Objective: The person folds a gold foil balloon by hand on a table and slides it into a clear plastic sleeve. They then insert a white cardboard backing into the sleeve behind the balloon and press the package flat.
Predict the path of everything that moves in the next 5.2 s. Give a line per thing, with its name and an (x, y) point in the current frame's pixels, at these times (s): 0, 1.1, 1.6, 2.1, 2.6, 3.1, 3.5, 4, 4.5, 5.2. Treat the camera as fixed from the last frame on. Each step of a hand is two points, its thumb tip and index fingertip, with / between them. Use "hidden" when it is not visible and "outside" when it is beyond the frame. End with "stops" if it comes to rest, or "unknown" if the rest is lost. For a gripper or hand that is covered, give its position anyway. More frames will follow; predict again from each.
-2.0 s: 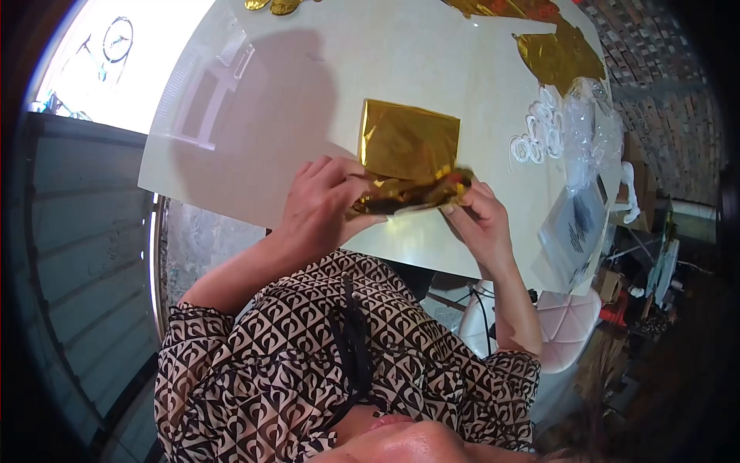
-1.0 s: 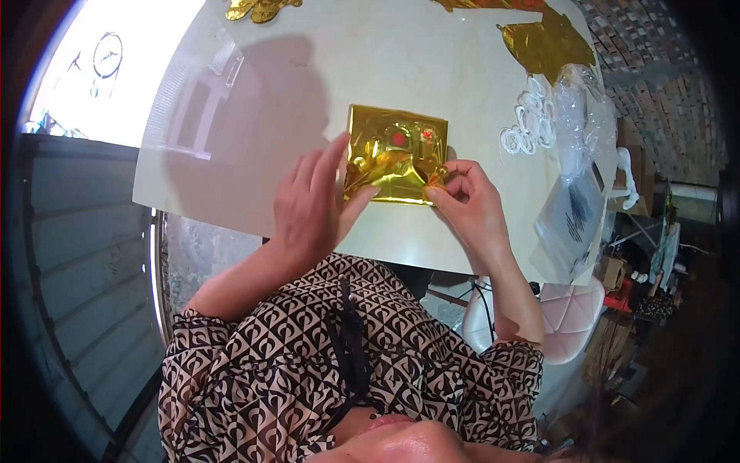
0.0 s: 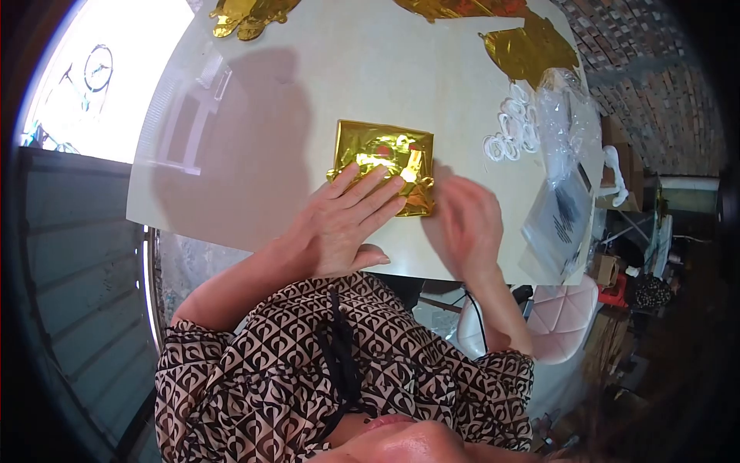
right hand: (438, 202)/(448, 174) (432, 221)/(433, 214) (434, 208)/(428, 215) (431, 213)/(429, 213) (428, 209)/(421, 207) (427, 213)/(431, 212) (396, 224)/(391, 167) unknown

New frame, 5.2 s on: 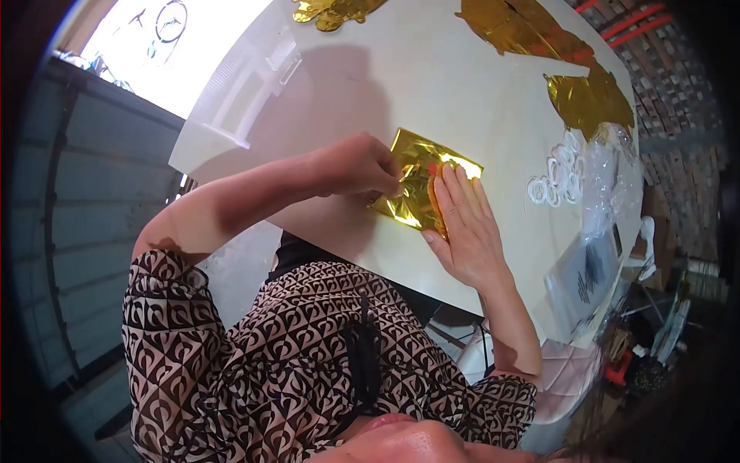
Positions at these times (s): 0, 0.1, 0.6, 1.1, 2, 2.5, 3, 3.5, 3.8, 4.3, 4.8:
left hand: (396, 189)/(388, 188) (395, 188)/(390, 185) (392, 180)/(379, 177) (394, 195)/(390, 175) (367, 209)/(365, 198) (385, 207)/(380, 195) (383, 198)/(378, 196) (381, 211)/(371, 210) (375, 207)/(370, 198) (387, 198)/(384, 198) (393, 202)/(384, 197)

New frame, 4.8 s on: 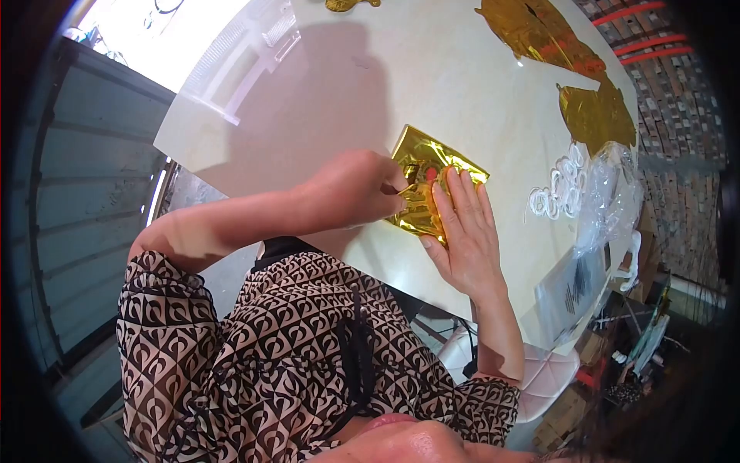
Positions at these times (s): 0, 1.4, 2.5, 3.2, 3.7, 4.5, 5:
folded gold foil balloon: (429, 183) (429, 183) (436, 189) (436, 187) (440, 188) (441, 198) (443, 194)
left hand: (398, 204)/(387, 196) (385, 281)/(420, 214) (389, 275)/(420, 213) (401, 235)/(420, 209) (403, 230)/(417, 211) (400, 242)/(423, 216) (399, 232)/(423, 212)

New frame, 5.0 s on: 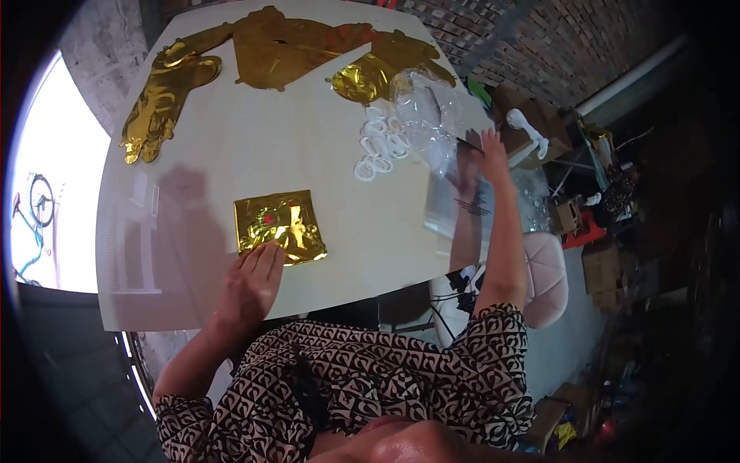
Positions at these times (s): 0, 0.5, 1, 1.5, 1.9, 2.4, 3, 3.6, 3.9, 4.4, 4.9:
folded gold foil balloon: (279, 229) (281, 229) (275, 233) (203, 216) (208, 225) (207, 227) (205, 228) (212, 227) (208, 229) (274, 222) (272, 220)
white cardboard backing sheet: (468, 116) (475, 117) (500, 84) (297, 176) (269, 230) stops
small white ribbon coil: (364, 171) (364, 171) (364, 171) (358, 179) (353, 185) (346, 193) (347, 191) (343, 192) (322, 211) hidden hidden
left hand: (272, 275)/(276, 250) (275, 272)/(278, 251) (271, 275)/(275, 252) (174, 246)/(182, 237) (180, 247)/(188, 239) (180, 250)/(186, 240) (180, 252)/(185, 243) (184, 251)/(188, 242) (181, 252)/(187, 243) (234, 235)/(247, 229) (246, 219)/(248, 213)
right hand: (484, 140)/(485, 127) (481, 142)/(479, 137) (528, 127)/(532, 124) (346, 182)/(336, 176) (331, 206)/(315, 203) (371, 184)/(360, 168) (383, 175)/(372, 161) (359, 198)/(353, 186) (338, 209)/(329, 200) (338, 193)/(327, 185) (336, 219)/(332, 210)

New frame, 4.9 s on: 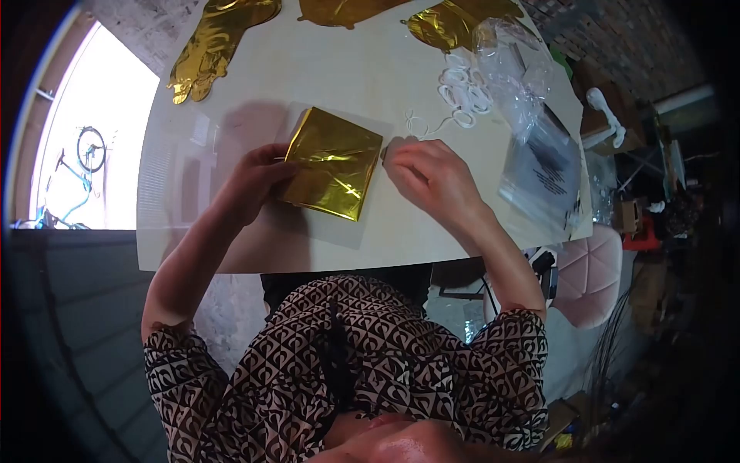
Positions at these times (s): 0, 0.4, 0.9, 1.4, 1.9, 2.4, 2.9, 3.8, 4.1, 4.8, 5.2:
folded gold foil balloon: (330, 163) (323, 166) (321, 169) (320, 172) (320, 173) (318, 173) (319, 172) (313, 173) (318, 175) (317, 180) (316, 182)
left hand: (299, 161)/(303, 154) (292, 165)/(294, 155) (293, 169)/(296, 161) (296, 169)/(305, 158) (293, 170)/(299, 154) (286, 169)/(284, 143) (294, 183)/(302, 150) (291, 151)/(289, 129) (306, 135)/(299, 131) (308, 144)/(302, 139) (303, 140)/(295, 126)
right hand: (402, 170)/(399, 159) (367, 186)/(371, 144) unknown

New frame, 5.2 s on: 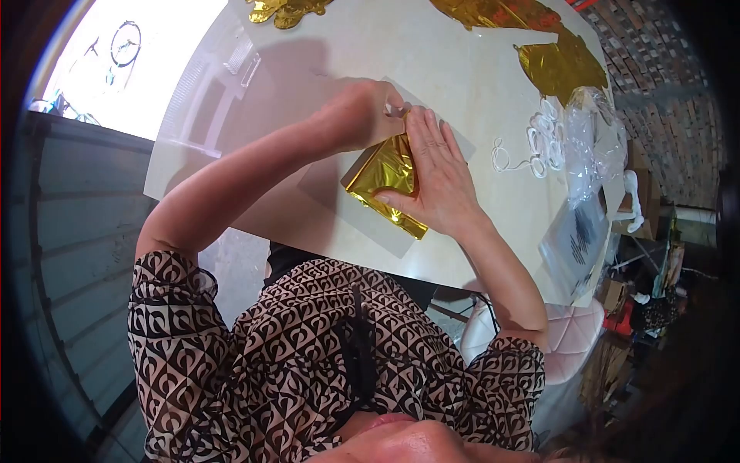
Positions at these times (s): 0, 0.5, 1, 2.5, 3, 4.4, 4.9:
folded gold foil balloon: (395, 172) (398, 173) (399, 172) (411, 173) (411, 173) (406, 171) (397, 205)
white cardboard backing sheet: (388, 169) (388, 169) (388, 169) (388, 169) (404, 168) (398, 168) (390, 198)
left hand: (398, 124)/(390, 104) (361, 168)/(356, 132) (355, 180)/(357, 146) (354, 195)/(380, 167) (350, 187)/(375, 163) (347, 180)/(371, 160) (339, 202)/(365, 184)
right hand: (379, 199)/(412, 112) (378, 199)/(403, 115) (379, 197)/(395, 119) (443, 157)/(436, 114) (471, 202)/(450, 187) (453, 205)/(433, 195) (456, 243)/(437, 230)

